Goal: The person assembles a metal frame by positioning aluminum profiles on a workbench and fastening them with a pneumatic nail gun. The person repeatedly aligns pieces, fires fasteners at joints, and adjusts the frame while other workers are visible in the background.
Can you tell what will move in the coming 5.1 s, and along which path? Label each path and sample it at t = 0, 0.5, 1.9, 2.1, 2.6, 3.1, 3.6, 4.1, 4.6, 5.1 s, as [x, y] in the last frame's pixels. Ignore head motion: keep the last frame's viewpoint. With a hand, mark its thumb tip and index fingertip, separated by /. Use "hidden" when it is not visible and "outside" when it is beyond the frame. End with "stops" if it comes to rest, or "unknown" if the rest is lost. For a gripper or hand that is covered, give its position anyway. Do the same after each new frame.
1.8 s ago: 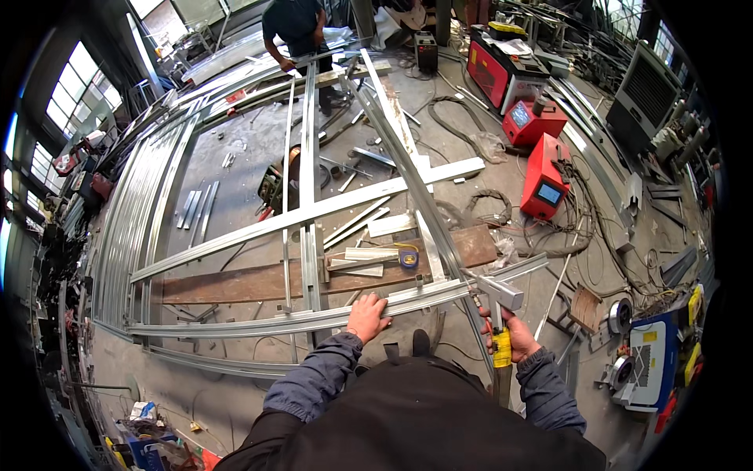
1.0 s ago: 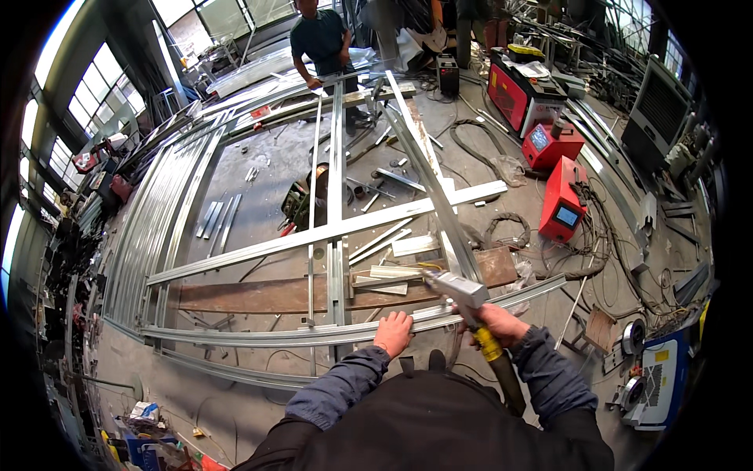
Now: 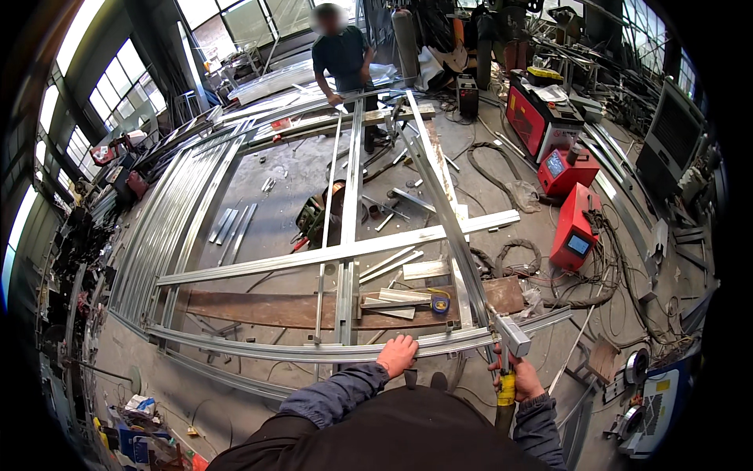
handheld welding gun with yellow-taped grip: [508, 359] [513, 352] [519, 409] [536, 399] [564, 387] [568, 375] [561, 370] stops
long grooved metal rail: [347, 352] [347, 352] [347, 352] [348, 348] [407, 339] [407, 340] [412, 333] stops
left hand: [411, 360]/[413, 347] [411, 361]/[413, 346] [407, 361]/[407, 349] [429, 359]/[424, 345] [505, 343]/[507, 321] [500, 340]/[500, 326] stops
right hand: [512, 351]/[498, 351] [513, 347]/[502, 344] [527, 400]/[513, 396] [544, 387]/[528, 383] [572, 380]/[558, 376] [576, 370]/[560, 367] [571, 365]/[554, 361] stops

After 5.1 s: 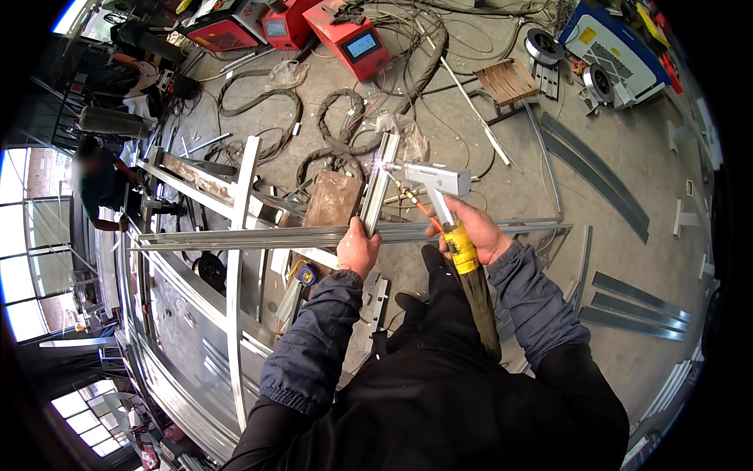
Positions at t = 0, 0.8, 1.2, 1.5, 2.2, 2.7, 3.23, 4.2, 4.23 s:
handheld welding gun with yellow-taped grip: [445, 211] [444, 215] [443, 217] [447, 217] hidden [410, 99] [312, 103] [331, 216] [328, 217]
long grooved metal rail: [331, 301] [333, 303] [334, 302] [335, 302] [346, 291] [325, 358] [320, 369] [380, 209] [377, 208]
left hand: [377, 235]/[360, 229] [378, 233]/[361, 230] [380, 232]/[363, 229] [380, 232]/[363, 229] [381, 230]/[365, 227] [393, 226]/[379, 217] [385, 223]/[378, 217] [378, 231]/[374, 223] [377, 231]/[373, 222]

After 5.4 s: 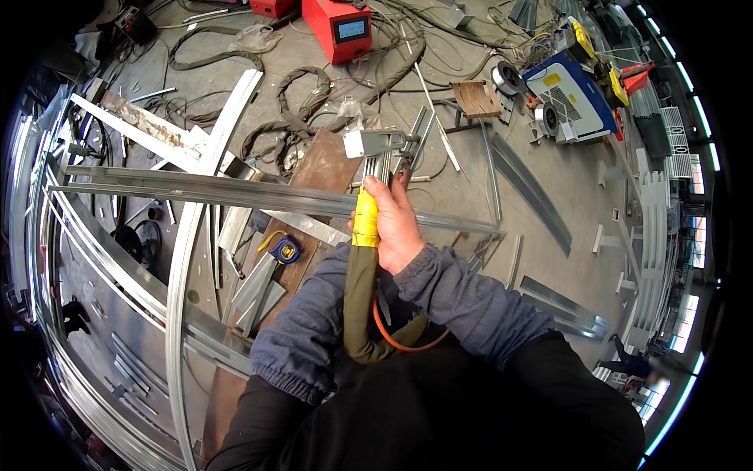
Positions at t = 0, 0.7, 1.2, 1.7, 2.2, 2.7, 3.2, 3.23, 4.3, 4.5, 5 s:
left hand: [388, 208]/[384, 192] [369, 208]/[374, 188] [363, 210]/[371, 188] [359, 211]/[371, 187] [364, 206]/[383, 183] [362, 206]/[378, 184] [362, 206]/[375, 184] [362, 206]/[374, 185] [351, 205]/[368, 182] [352, 205]/[369, 182] [362, 207]/[376, 183]

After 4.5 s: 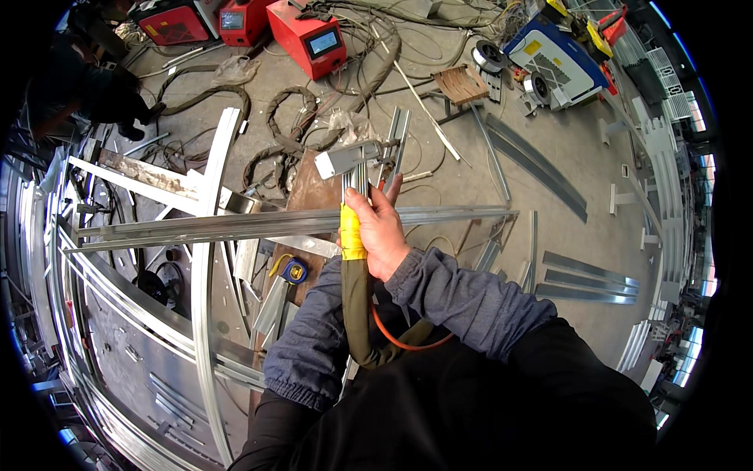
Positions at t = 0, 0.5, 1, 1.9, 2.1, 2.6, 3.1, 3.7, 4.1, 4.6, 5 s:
handheld welding gun with yellow-taped grip: [354, 186] [354, 185] [352, 189] [292, 224] [326, 301] [364, 361] [364, 355] [356, 363] [356, 369] stops
long grooved metal rail: [389, 171] [390, 169] [390, 171] [395, 395] stops
left hand: [345, 219]/[357, 194] [355, 220]/[364, 193] [356, 215]/[368, 188] [384, 309]/[380, 270] [451, 331]/[443, 294] [465, 329]/[454, 301] [459, 330]/[449, 304] [455, 336]/[441, 308] [455, 340]/[442, 309] [461, 343]/[447, 313] [463, 342]/[446, 309]
right hand: [348, 192]/[350, 192] [349, 190]/[350, 194] [344, 194]/[345, 193] [300, 218]/[284, 218] [333, 298]/[302, 283] [408, 370]/[355, 342] [402, 364]/[361, 343] [396, 375]/[354, 356] [390, 379]/[357, 363] [395, 381]/[377, 363] [393, 377]/[376, 363]

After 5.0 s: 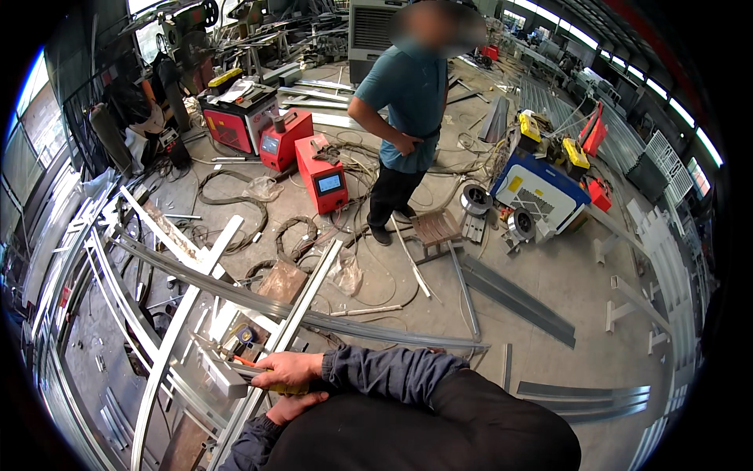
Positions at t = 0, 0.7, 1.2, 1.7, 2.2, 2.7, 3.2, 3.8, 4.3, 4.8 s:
handheld welding gun with yellow-taped grip: [240, 374] [239, 367] [239, 368] [241, 373] [240, 374] [243, 373] [246, 375] [248, 375] [253, 382] [251, 406]
right hand: [254, 381]/[255, 380] [253, 378]/[257, 376] [257, 381]/[260, 379] [258, 386]/[259, 383] [256, 387]/[256, 384] [259, 384]/[259, 382] [262, 386]/[261, 385] [265, 389]/[265, 390] [266, 387]/[264, 387] [266, 406]/[267, 411]

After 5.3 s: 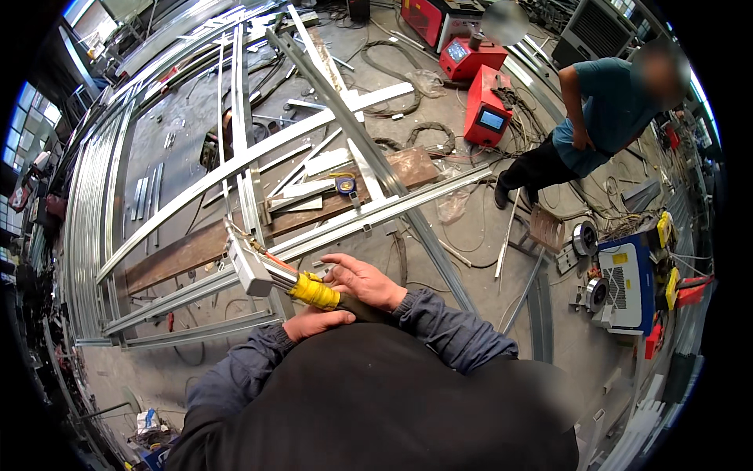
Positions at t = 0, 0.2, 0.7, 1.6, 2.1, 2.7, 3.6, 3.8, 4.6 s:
handheld welding gun with yellow-taped grip: [273, 274] [230, 302] [165, 337] [156, 325] [153, 324] [131, 329] [118, 318] [120, 314] [126, 306]
long grooved metal rail: [235, 276] [235, 276] [235, 276] [235, 276] [235, 276] [235, 276] [241, 282] [240, 285] [232, 290]
left hand: [350, 318]/[357, 298] [311, 331]/[318, 312] [220, 358]/[229, 345] [200, 337]/[207, 324] [199, 333]/[205, 318] [165, 339]/[174, 328] [148, 337]/[157, 327] [151, 333]/[161, 323] [159, 325]/[168, 314]
right hand: [333, 274]/[323, 261] [323, 283]/[322, 276] [275, 275]/[267, 254] [298, 263]/[299, 239] [118, 273]/[107, 249] [220, 299]/[211, 280] [241, 290]/[233, 277] [239, 290]/[233, 280] [228, 298]/[220, 285]

